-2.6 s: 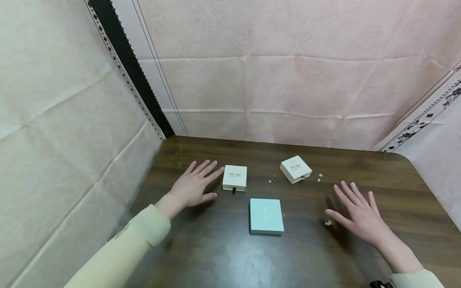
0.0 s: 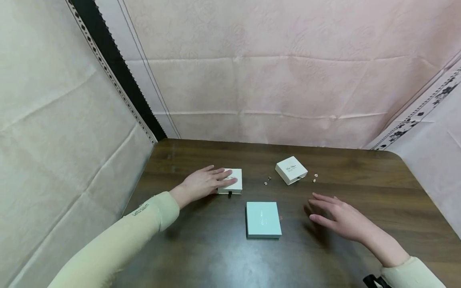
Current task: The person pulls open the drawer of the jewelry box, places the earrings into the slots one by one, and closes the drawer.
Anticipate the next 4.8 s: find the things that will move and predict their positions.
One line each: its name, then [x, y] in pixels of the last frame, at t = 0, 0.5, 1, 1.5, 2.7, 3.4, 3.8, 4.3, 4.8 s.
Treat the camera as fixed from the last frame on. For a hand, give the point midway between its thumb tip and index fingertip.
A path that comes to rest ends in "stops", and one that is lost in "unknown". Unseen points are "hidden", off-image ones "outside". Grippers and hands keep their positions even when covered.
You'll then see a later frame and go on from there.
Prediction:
white jewelry box with drawer: [231, 182] [231, 179] [231, 178] [232, 178] [225, 175] [221, 173] stops
left hand: [224, 185] [226, 185] [229, 185] [234, 185] [231, 180] [228, 178] stops
right hand: [308, 209] [302, 203] [297, 201] [294, 197] [263, 182] [240, 177] [235, 175] stops

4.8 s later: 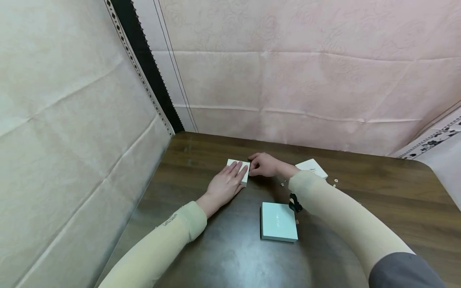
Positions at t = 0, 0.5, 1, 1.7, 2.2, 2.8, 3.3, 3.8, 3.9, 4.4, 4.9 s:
right hand: [250, 173] [252, 175] [254, 176] [260, 178] [264, 178] [275, 172] [284, 180] [284, 184] stops

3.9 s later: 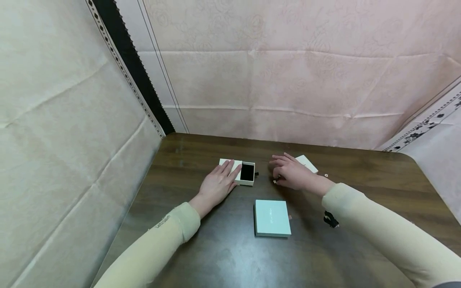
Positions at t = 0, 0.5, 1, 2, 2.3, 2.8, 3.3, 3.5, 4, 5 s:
small stud earring: [274, 182] [273, 182] [273, 182] [257, 171] [251, 170] [246, 171] stops
right hand: [276, 182] [275, 183] [274, 183] [259, 172] [251, 171] stops

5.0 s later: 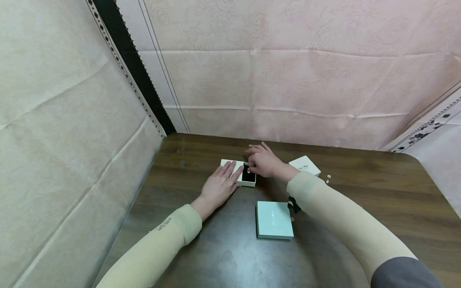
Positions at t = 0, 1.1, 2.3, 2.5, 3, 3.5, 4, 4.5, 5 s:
small stud earring: hidden [281, 177] [281, 177] [281, 177] [279, 178] [273, 174] [259, 173] [251, 175] [249, 177]
right hand: [250, 171] [274, 169] [281, 178] [282, 178] [280, 178] [274, 174] [259, 172] [250, 174] [248, 176]

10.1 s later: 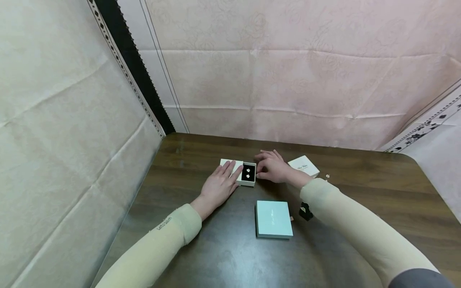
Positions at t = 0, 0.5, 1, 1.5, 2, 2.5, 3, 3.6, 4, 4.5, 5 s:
right hand: [256, 176] [256, 176] [254, 176] [250, 175] [246, 174] [244, 173] [245, 174] [269, 169] [282, 166] [293, 166] [296, 168]

